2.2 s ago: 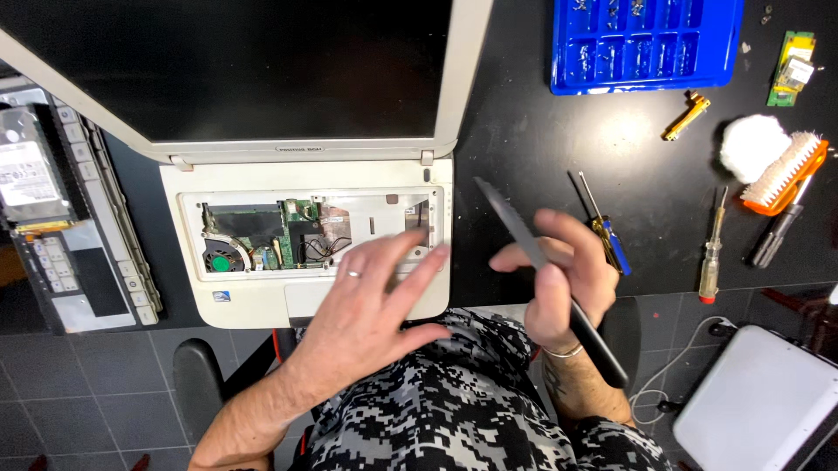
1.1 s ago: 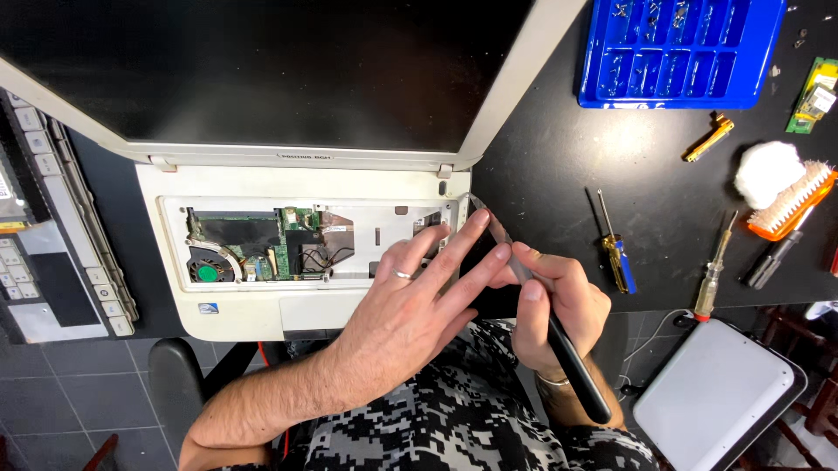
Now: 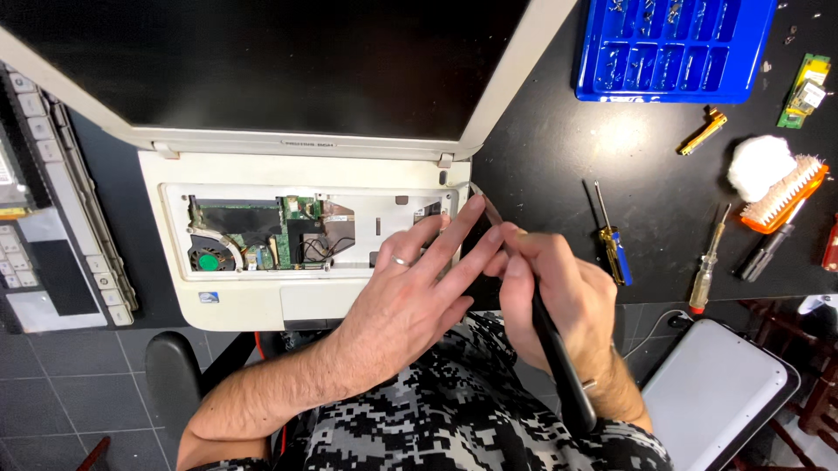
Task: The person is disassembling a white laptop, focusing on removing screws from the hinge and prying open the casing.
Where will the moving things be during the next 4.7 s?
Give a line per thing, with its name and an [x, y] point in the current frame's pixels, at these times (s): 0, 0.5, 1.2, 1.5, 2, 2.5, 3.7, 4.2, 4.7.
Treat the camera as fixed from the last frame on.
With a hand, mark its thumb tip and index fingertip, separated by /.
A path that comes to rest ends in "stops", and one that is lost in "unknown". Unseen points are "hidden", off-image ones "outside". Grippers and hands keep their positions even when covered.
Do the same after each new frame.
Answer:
black-handled serrated knife: [530, 290] [563, 262] [569, 219] [566, 239] [554, 247] [544, 247] [530, 263] [517, 275] [520, 274]
red-handled flathead screwdriver: [831, 243] [831, 243] [831, 243] [831, 243] [831, 243] [831, 243] [827, 205] [582, 189] [549, 197]
left hand: [465, 301]/[498, 228] [467, 304]/[488, 217] [470, 295]/[467, 224] [454, 295]/[458, 231] [476, 272]/[505, 213] [499, 276]/[535, 227] [479, 272]/[517, 238] [469, 253]/[510, 239] [482, 255]/[512, 238]
right hand: [525, 255]/[513, 238] [533, 215]/[505, 214] [566, 199]/[531, 195] [554, 211]/[525, 207] [532, 248]/[521, 212] [740, 278]/[757, 274] [816, 225]/[826, 209] [621, 209]/[604, 182] [580, 216]/[547, 187]

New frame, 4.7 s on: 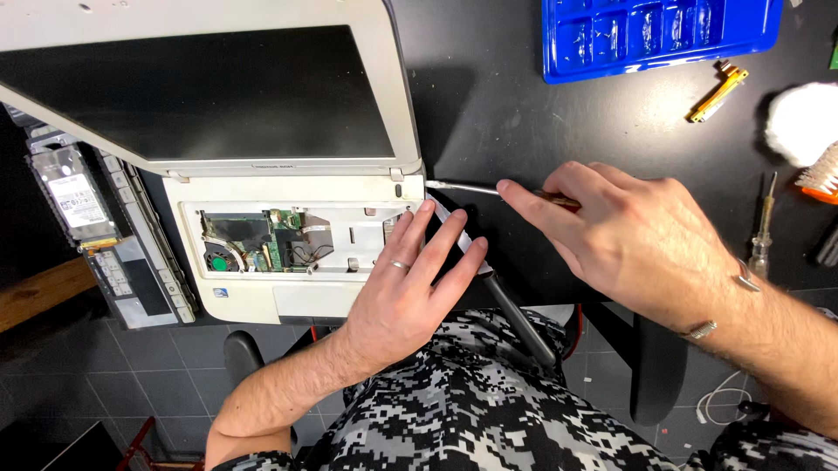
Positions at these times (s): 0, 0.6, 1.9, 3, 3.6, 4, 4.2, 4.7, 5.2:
black-handled serrated knife: [490, 277] [487, 278] [487, 281] [494, 287] [498, 270] [500, 268] [519, 277] [529, 232] [537, 205]
red-handled flathead screwdriver: [526, 195] [469, 196] [524, 190] [575, 195] [551, 299] [556, 301] [577, 317] [566, 273] [564, 249]
left hand: [450, 260]/[479, 242] [450, 259]/[476, 243] [455, 259]/[475, 247] [453, 255]/[474, 251] [448, 298]/[442, 243] [422, 308]/[399, 261] [427, 308]/[402, 260] [416, 243]/[422, 190] [395, 185]/[413, 169]
right hand: [556, 212]/[510, 186] [546, 228]/[517, 214] [528, 204]/[529, 188] [566, 214]/[592, 210] [519, 310]/[521, 321] [527, 309]/[515, 292] [544, 320]/[529, 303] [542, 279]/[551, 265] [536, 255]/[556, 233]

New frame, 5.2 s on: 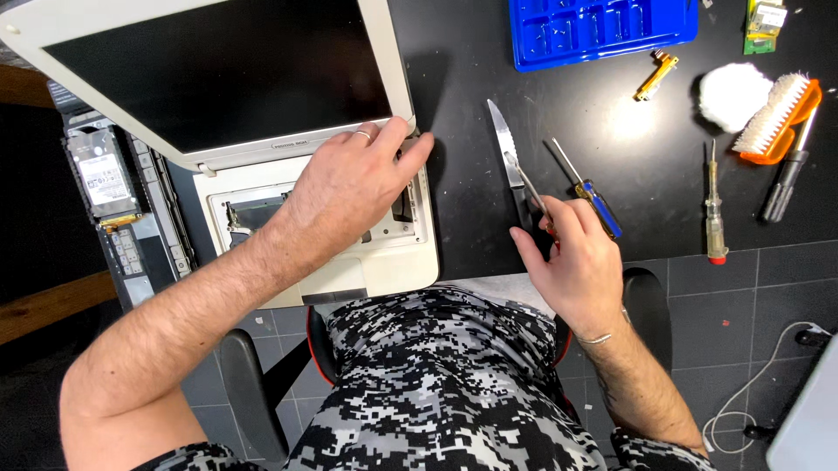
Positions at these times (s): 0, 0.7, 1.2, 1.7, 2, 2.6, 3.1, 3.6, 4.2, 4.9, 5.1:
red-handled flathead screwdriver: [545, 215] [512, 224] [685, 226] [786, 226] outside outside outside outside outside hidden hidden
clear tester screwdriver with red cap: [714, 204] [714, 204] [714, 204] [714, 204] [714, 204] [714, 204] [714, 204] [714, 204] [746, 191] [484, 163] [481, 165]
white laptop: [299, 165] [297, 160] [302, 144] [298, 156] [307, 157] [298, 150] stops
left hand: [395, 158]/[411, 143] [452, 208]/[469, 173] [366, 166]/[417, 135] [375, 162]/[408, 154] [392, 166]/[418, 160] [416, 295]/[390, 246] [417, 289]/[389, 235] [420, 290]/[395, 237] [422, 296]/[394, 233] [315, 237]/[255, 201] [299, 241]/[235, 211]
right hand: [521, 229]/[537, 205] [513, 235]/[502, 218] [650, 244]/[669, 242] [757, 242]/[770, 230] outside outside [627, 194]/[637, 182] [670, 190]/[685, 179] [727, 205]/[732, 201] [494, 166]/[472, 155] [493, 169]/[470, 157]

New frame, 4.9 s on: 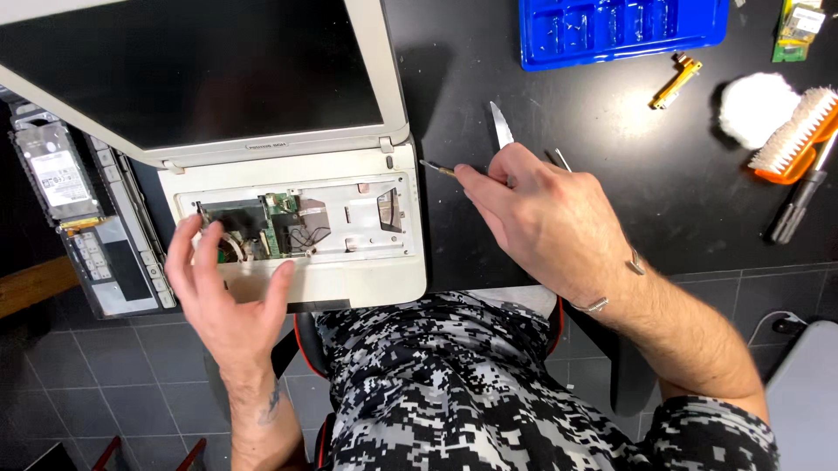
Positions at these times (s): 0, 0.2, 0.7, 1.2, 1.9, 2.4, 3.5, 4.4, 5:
clear tester screwdriver with red cap: [478, 182] [475, 183] [474, 177] [448, 163] [479, 162] [494, 180] [478, 182] [508, 199] [498, 196]
left hand: [294, 259]/[226, 222] [276, 262]/[204, 232] [248, 252]/[175, 224] [238, 253]/[181, 225] [239, 249]/[182, 221] [447, 311]/[406, 252] [435, 299]/[413, 262] [431, 295]/[415, 242] [419, 318]/[377, 259]
right hand: [489, 186]/[466, 174] [488, 189]/[463, 176] [488, 182]/[466, 169] [500, 160]/[497, 181] [478, 172]/[459, 161] [442, 203]/[462, 195] [436, 235]/[465, 198] [471, 201]/[460, 198] [474, 193]/[473, 214]

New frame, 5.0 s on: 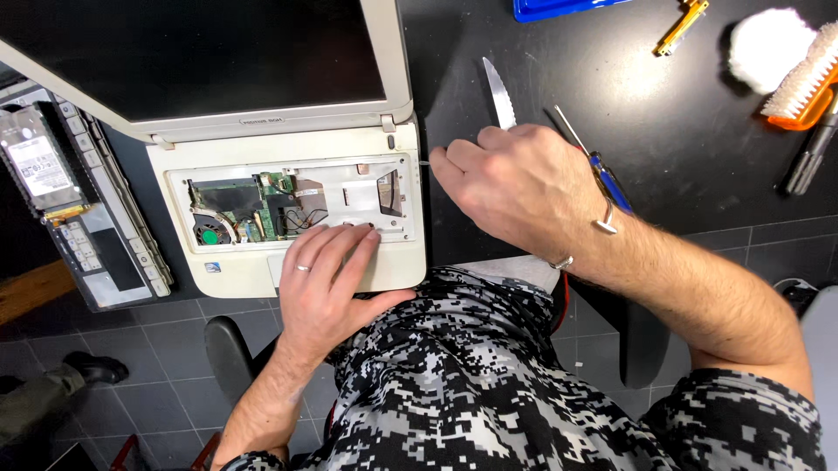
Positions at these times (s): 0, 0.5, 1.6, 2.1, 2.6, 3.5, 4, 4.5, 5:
clear tester screwdriver with red cap: [498, 160] [498, 131] [477, 150] [481, 157] [511, 175] [494, 175] [500, 178] [480, 171] [483, 171]
right hand: [472, 160]/[472, 181] [469, 166]/[476, 184] [454, 159]/[477, 160] [438, 159]/[439, 164] [466, 178]/[484, 206] [483, 179]/[475, 188] [482, 178]/[482, 210] [466, 207]/[470, 214] [450, 175]/[461, 177]

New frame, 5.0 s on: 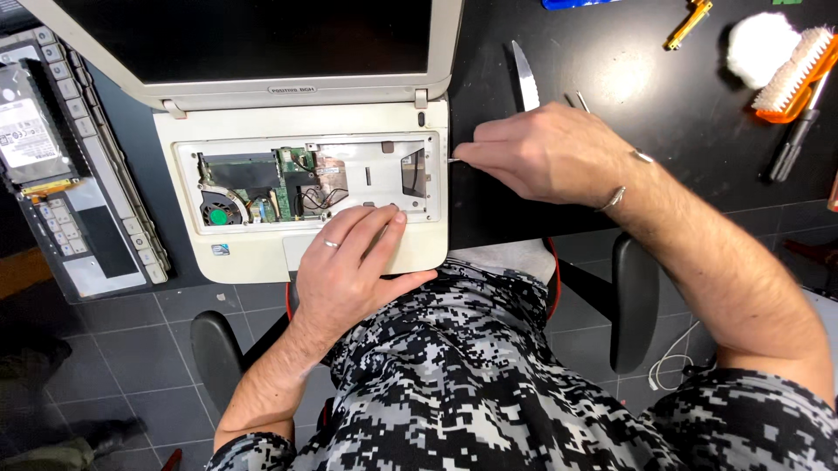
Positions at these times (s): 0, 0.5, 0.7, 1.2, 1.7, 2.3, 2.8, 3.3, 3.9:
clear tester screwdriver with red cap: [504, 154] [502, 157] [504, 158] [505, 160] [518, 155] [522, 154] [521, 148] [537, 140] [530, 138]
left hand: [440, 268]/[404, 218] [439, 279]/[415, 193] [436, 271]/[429, 175] [437, 265]/[408, 189] [441, 266]/[401, 198] [439, 265]/[399, 199] [444, 266]/[403, 195] [474, 154]/[446, 157] [472, 162]/[439, 160]
right hand: [472, 157]/[481, 161] [462, 159]/[477, 166] [459, 161]/[473, 161] [493, 152]/[497, 164] [521, 147]/[515, 154] [521, 144]/[515, 153] [520, 136]/[513, 147] [581, 146]/[575, 135] [625, 171]/[654, 149]

